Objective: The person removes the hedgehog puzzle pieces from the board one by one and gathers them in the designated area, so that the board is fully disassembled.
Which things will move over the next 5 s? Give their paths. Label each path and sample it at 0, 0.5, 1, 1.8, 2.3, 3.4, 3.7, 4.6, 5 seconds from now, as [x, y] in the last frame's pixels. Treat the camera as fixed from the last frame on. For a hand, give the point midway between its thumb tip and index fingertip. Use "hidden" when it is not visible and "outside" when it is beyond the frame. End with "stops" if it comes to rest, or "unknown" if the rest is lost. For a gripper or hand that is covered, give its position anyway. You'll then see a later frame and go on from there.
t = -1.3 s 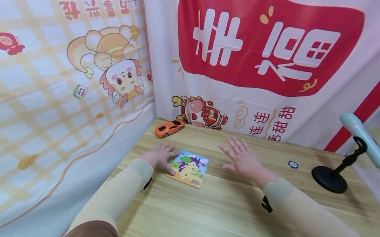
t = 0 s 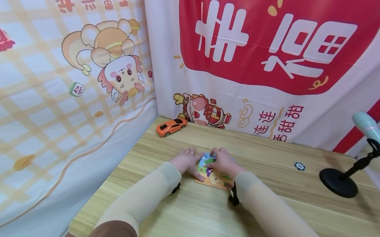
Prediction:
puzzle piece with sky and green tree: [206, 157] [206, 157] [207, 157] [207, 158] [210, 156] [251, 163] stops
right hand: [204, 160] [204, 159] [205, 159] [205, 159] [211, 153] [250, 160] [246, 156] [210, 161] [210, 162]

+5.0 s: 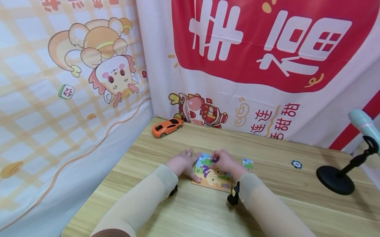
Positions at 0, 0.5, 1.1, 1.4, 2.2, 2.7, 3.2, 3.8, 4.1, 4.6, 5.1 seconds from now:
puzzle piece with purple spikes and sky: [214, 161] [214, 161] [214, 161] [214, 161] [214, 161] [214, 161] [214, 161] [214, 161] [215, 160] [247, 156] [269, 169]
right hand: [207, 163] [206, 163] [206, 163] [206, 163] [207, 162] [209, 162] [206, 163] [209, 163] [211, 160] [243, 153] [266, 165]

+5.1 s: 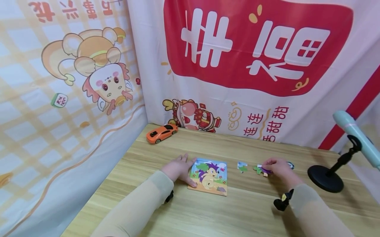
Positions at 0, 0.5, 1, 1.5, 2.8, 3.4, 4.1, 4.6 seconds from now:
puzzle piece with sky and pink butterfly: [221, 167] [221, 167] [221, 167] [221, 167] [219, 165] [228, 160] [286, 174] [285, 178]
right hand: [259, 166] [253, 161] [226, 163] [212, 169] [212, 168] [222, 163] [278, 175] [273, 171]

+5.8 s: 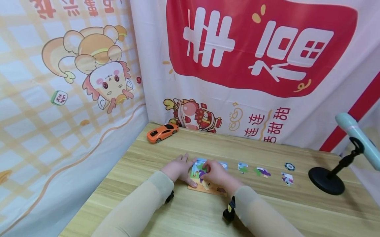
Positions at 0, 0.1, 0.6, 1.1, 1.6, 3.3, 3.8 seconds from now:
puzzle piece with grass and purple spikes: [198, 173] [198, 173] [198, 173] [199, 172] [200, 172] [244, 182] [244, 184]
right hand: [198, 172] [198, 173] [199, 170] [200, 169] [200, 168] [245, 179] [235, 172]

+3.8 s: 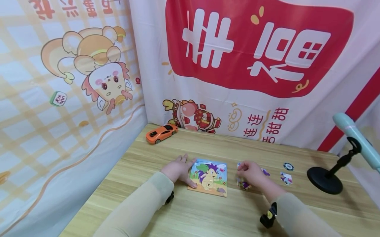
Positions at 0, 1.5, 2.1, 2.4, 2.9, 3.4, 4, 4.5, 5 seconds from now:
beige hedgehog body puzzle piece: [209, 176] [209, 175] [209, 173] [210, 172] [210, 174] [227, 169] [264, 182] [266, 188] [267, 186]
right hand: [234, 172] [206, 174] [206, 174] [206, 173] [209, 169] [228, 164] [263, 175] [266, 182] [251, 164]

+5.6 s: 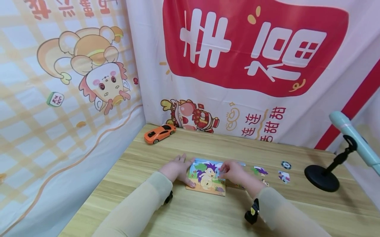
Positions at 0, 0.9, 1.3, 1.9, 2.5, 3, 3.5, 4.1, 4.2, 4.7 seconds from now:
puzzle piece with hedgehog snout and grass: [218, 178] [217, 177] [216, 175] [217, 175] [219, 171] [263, 171] [289, 195] stops
right hand: [217, 174] [213, 178] [213, 176] [214, 173] [220, 169] [262, 169] [284, 190] unknown

